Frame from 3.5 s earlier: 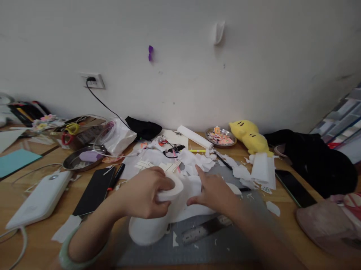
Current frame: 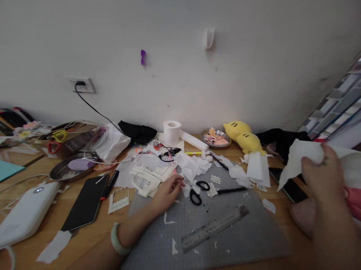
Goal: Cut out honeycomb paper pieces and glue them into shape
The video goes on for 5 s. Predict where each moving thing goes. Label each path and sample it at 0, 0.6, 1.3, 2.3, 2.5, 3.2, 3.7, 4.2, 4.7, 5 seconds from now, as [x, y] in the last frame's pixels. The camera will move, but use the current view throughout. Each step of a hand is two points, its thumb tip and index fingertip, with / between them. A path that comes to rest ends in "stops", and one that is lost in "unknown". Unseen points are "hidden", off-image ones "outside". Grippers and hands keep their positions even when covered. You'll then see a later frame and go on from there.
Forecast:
black-handled scissors: [196, 190] [196, 190] [196, 190] [196, 190] [196, 190] [196, 190] [196, 190] [195, 188] [203, 182] [211, 179]
long sheet of toilet paper: [302, 157] hidden hidden [270, 168] [272, 161] [277, 145] [283, 146] hidden hidden hidden
left hand: [181, 183]/[184, 180] [183, 188]/[187, 185] [200, 222]/[194, 219] [193, 207]/[194, 209] [193, 206]/[194, 209] [193, 207]/[194, 209] [194, 208]/[194, 210] [196, 208]/[194, 210] [186, 191]/[185, 182] [182, 190]/[184, 191]

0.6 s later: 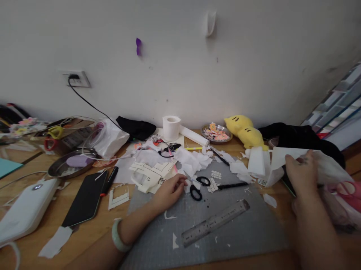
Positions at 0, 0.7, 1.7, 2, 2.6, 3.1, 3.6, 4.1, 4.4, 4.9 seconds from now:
black-handled scissors: [197, 186] [197, 186] [197, 186] [197, 186] [197, 186] [197, 186] [196, 184] [203, 178] [211, 175] [209, 166]
long sheet of toilet paper: hidden hidden [273, 163] [276, 156] [281, 140] [288, 141] hidden hidden hidden hidden
left hand: [183, 184]/[188, 181] [201, 218]/[194, 215] [194, 203]/[194, 204] [193, 202]/[195, 204] [193, 203]/[195, 205] [194, 204]/[194, 205] [197, 204]/[194, 205] [186, 187]/[186, 178] [183, 186]/[184, 187] [180, 183]/[181, 184]

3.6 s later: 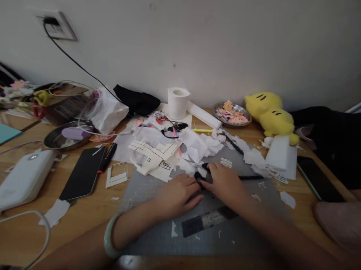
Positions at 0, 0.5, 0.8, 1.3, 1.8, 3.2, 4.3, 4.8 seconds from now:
black-handled scissors: [202, 174] [213, 171] [224, 170] [233, 170] stops
honeycomb paper piece: hidden [218, 173] [218, 173] [218, 173] [218, 173] [214, 173] [197, 180] [196, 180]
small white tissue piece: [190, 168] [190, 168] [190, 168] [196, 172] [201, 176] [199, 171] [196, 172] hidden
left hand: [201, 196]/[198, 196] [191, 175]/[191, 165] [186, 173]/[188, 175] [184, 169]/[185, 171] [203, 196]/[203, 178] [201, 187]/[192, 178] [200, 182]/[198, 173] [199, 189]/[197, 172]
right hand: [202, 180]/[208, 173] [212, 175]/[213, 170] [227, 178]/[228, 171] [202, 180]/[199, 179] [206, 195]/[199, 189] [211, 170]/[216, 176] [199, 181]/[198, 177] [198, 179]/[202, 184]

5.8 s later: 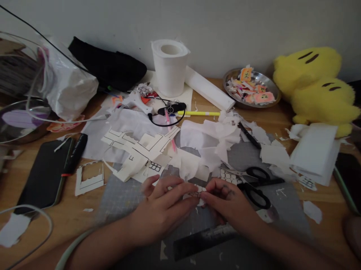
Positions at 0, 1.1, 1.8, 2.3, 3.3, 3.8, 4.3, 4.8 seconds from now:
left hand: [187, 202]/[200, 201] [190, 203]/[189, 176] [191, 197]/[193, 184] [190, 195]/[192, 185] [190, 202]/[194, 201] [192, 200]/[196, 198] [191, 199]/[196, 197] [193, 199]/[193, 187]
right hand: [199, 192]/[207, 198] [200, 192]/[209, 196] [198, 195]/[202, 192] [197, 195]/[204, 196] [200, 197]/[209, 206] [207, 209]/[198, 196] [216, 225]/[200, 198] [215, 230]/[200, 200]

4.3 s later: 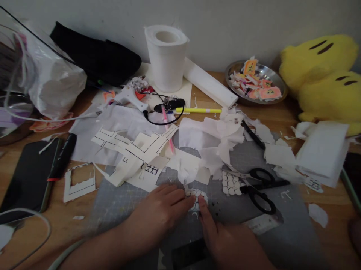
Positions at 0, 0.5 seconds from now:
left hand: [191, 206]/[196, 202] [193, 206]/[192, 191]

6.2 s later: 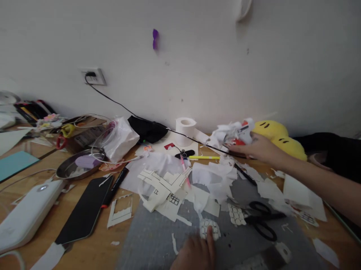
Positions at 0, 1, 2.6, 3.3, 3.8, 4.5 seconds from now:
honeycomb paper piece: [210, 229] hidden [209, 227] [209, 227] [210, 226] [208, 220]
white hot glue gun: [237, 134] [226, 182] [223, 191] [233, 161] [229, 168] [229, 168]
ragged white tissue sheet: [213, 177] [213, 177] [213, 177] [214, 169] [210, 174] [210, 174]
right hand: [229, 147]/[240, 138] [224, 189]/[223, 186] [226, 196]/[222, 193] [226, 172]/[232, 173] [226, 179]/[227, 178] [226, 179]/[227, 176]

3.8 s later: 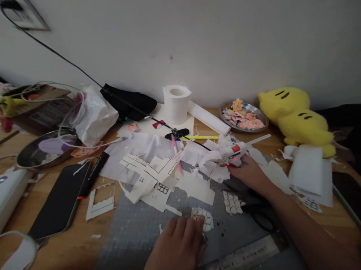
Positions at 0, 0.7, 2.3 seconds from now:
honeycomb paper piece: [202, 219] [201, 215] [203, 228]
left hand: [203, 242]/[202, 219] [193, 237]/[202, 222] [209, 157]/[205, 149]

